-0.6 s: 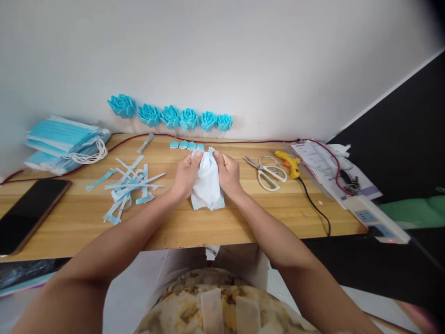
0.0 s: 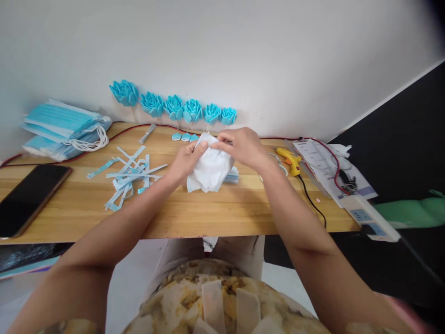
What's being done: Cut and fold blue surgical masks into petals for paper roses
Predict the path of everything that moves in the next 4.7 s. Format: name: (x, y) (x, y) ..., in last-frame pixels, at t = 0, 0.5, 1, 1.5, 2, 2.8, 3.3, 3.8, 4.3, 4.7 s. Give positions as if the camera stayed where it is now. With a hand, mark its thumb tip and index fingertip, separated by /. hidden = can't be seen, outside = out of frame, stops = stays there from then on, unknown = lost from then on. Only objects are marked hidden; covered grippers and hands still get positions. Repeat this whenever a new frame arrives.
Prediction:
pale blue-white pleated surgical mask: (210, 166) (211, 139) (209, 152) (210, 149) (212, 148) (214, 145) (213, 147) (214, 148) (217, 147) (213, 150)
left hand: (210, 142)/(205, 154) (195, 133)/(196, 138) (194, 138)/(192, 150) (188, 133)/(185, 145) (190, 133)/(186, 148) (198, 138)/(196, 136) (197, 139)/(191, 136) (203, 143)/(197, 136) (203, 140)/(199, 136) (195, 137)/(192, 145)
right hand: (214, 142)/(222, 147) (235, 128)/(239, 142) (228, 142)/(236, 159) (238, 138)/(243, 157) (241, 138)/(244, 155) stops

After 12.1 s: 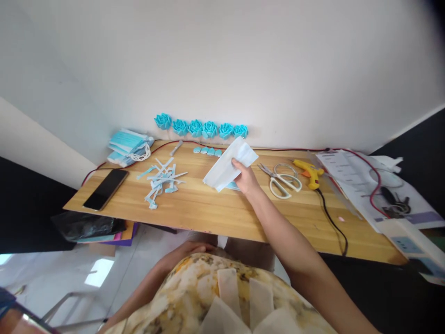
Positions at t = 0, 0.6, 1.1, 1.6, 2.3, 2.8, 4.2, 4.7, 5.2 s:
pale blue-white pleated surgical mask: (228, 164) (229, 164) (233, 162) (230, 164) (243, 149) (233, 154) (217, 170) (216, 165) (224, 176)
white-handled scissors: (279, 180) (279, 180) (279, 180) (279, 180) (279, 180) (279, 180) (279, 180) (276, 181) (270, 156)
right hand: (232, 159)/(232, 156) (232, 159)/(232, 156) (236, 157)/(237, 154) (232, 160)/(234, 156) (252, 145)/(250, 140) (256, 147)/(254, 147) (272, 170)/(268, 168) (280, 186)/(280, 175) (259, 156)/(259, 150)

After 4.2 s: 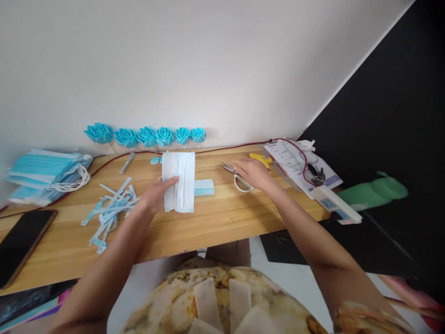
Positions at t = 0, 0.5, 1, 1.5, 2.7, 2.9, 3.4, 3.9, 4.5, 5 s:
pale blue-white pleated surgical mask: (179, 181) (177, 176) (188, 186) (177, 160) (142, 161) (146, 163) (151, 164) stops
white-handled scissors: (238, 176) (238, 176) (227, 157) (220, 145) (192, 181) stops
left hand: (181, 178)/(180, 177) (179, 172)/(178, 171) (188, 182)/(186, 186) (171, 169)/(178, 170) (144, 157)/(161, 153) (150, 160)/(168, 158) (154, 161)/(172, 152) (156, 160)/(173, 156) (173, 166)/(175, 166) (171, 167)/(171, 158)
right hand: (233, 168)/(229, 167) (242, 180)/(240, 170) (217, 160)/(217, 152) (206, 148)/(211, 139) (179, 186)/(180, 179) (181, 185)/(181, 178) (182, 182)/(182, 177) (182, 181)/(182, 177) (181, 184)/(180, 178) (179, 187)/(179, 180)

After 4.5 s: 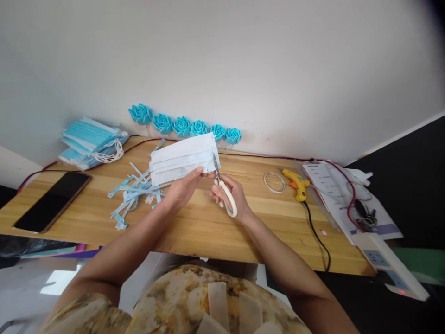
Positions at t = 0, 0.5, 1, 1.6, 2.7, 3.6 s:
left hand: (206, 166)/(207, 165) (204, 166)/(205, 156) unknown
right hand: (209, 186)/(207, 178) (206, 189)/(205, 180) (212, 186)/(212, 183) (211, 185)/(213, 184) (216, 184)/(216, 184) (216, 182)/(219, 185)

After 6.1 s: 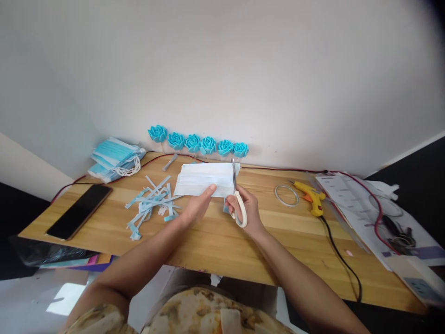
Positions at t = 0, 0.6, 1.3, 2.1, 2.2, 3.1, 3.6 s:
pale blue-white pleated surgical mask: hidden (204, 177) (205, 178) (205, 177) (202, 176) (210, 174) (218, 169)
white-handled scissors: (237, 196) (235, 197) (240, 195) (239, 195) (236, 196) (241, 191) (252, 185)
right hand: (223, 196)/(225, 192) (222, 197)/(224, 197) (229, 193)/(227, 191) (228, 193)/(226, 192) (226, 193)/(223, 190) (227, 201)/(229, 182) (237, 190)/(240, 176)

